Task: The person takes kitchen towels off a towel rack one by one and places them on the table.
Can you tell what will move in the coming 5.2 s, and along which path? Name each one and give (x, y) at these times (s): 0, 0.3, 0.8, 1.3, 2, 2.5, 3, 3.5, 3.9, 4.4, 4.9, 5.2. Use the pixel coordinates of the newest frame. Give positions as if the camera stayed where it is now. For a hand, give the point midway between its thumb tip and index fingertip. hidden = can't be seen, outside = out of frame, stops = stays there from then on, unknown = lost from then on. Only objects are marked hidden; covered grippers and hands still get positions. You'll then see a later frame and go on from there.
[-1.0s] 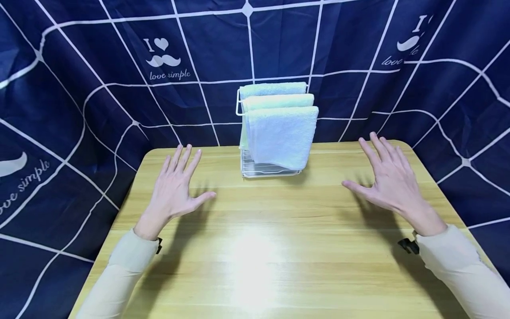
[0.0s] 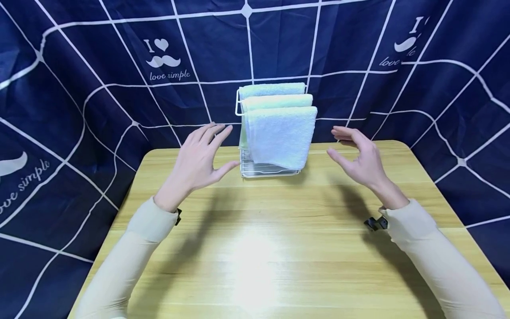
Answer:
light blue towel: (280, 137) (280, 137) (280, 137) (280, 137) (280, 137) (282, 138) (280, 138) (276, 136) (272, 129) (270, 117) (263, 104) (255, 98)
left hand: (241, 144) (252, 135) (269, 120) (282, 113) (289, 112) (290, 112) (287, 113) (282, 110) (277, 102) (271, 86) (258, 70) (244, 65)
right hand: (341, 139) (336, 129) (332, 118) (326, 114) stops

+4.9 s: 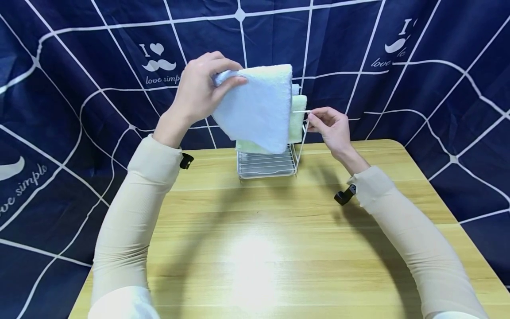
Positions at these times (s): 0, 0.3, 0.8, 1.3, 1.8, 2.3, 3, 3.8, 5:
light blue towel: (255, 106) (247, 101) (216, 104) (192, 119) (185, 140) (187, 161) (196, 184) (204, 182) (207, 173)
left hand: (250, 73) (237, 68) (204, 68) (180, 87) (176, 115) (180, 140) (190, 166) (203, 164) (211, 148)

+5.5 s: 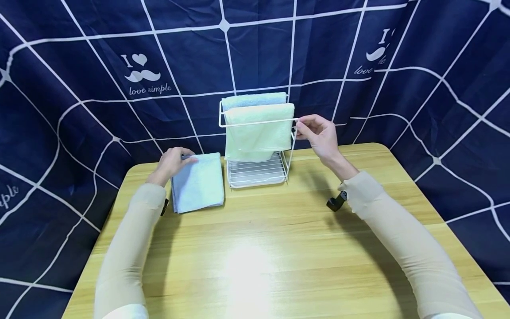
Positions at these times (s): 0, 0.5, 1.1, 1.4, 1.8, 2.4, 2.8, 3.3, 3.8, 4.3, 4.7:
left hand: (202, 157) (205, 159) (203, 151) (203, 141) (208, 125) (230, 109) (246, 103) (256, 106) (258, 111) (256, 103) (256, 99)

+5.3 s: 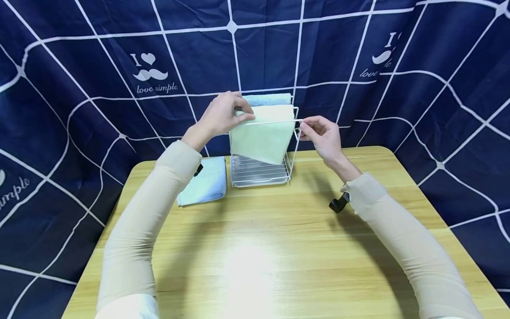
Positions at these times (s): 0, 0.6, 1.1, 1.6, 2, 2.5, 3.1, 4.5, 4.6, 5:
light green towel: (261, 133) (262, 135) (261, 133) (260, 127) (259, 123) (256, 110) (249, 98) (193, 100) (190, 104) (177, 131)
left hand: (261, 115) (261, 111) (262, 110) (259, 102) (257, 95) (248, 81) (231, 69) (165, 66) (162, 68) (160, 96)

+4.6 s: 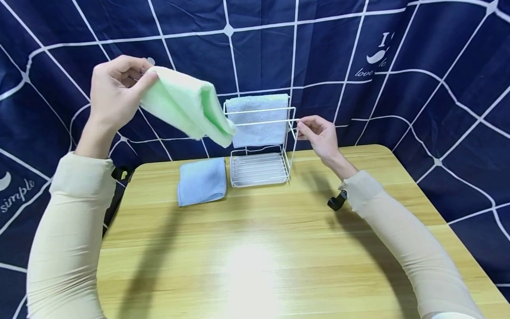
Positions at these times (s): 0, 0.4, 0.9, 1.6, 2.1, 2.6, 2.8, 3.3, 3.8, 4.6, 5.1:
light green towel: (188, 105) (176, 132) (184, 153) (193, 181) (195, 205) (195, 225) (196, 233) (191, 249) (193, 242) (199, 237) (200, 236)
left hand: (161, 70) (160, 98) (169, 127) (181, 158) (184, 184) (182, 208) (182, 217) (178, 229) (183, 217) (200, 212) (203, 212)

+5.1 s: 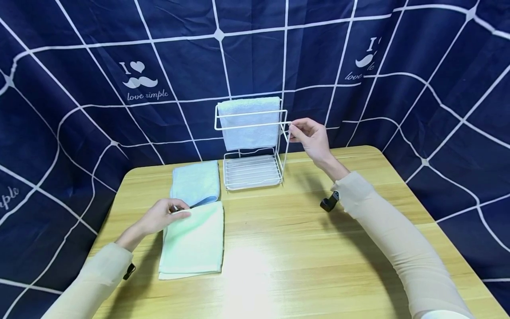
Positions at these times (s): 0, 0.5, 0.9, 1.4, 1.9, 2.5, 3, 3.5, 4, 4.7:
left hand: (196, 215) (189, 212) (191, 213) (195, 218) (191, 215) (186, 215) (185, 214) (181, 193) (194, 150) (214, 108)

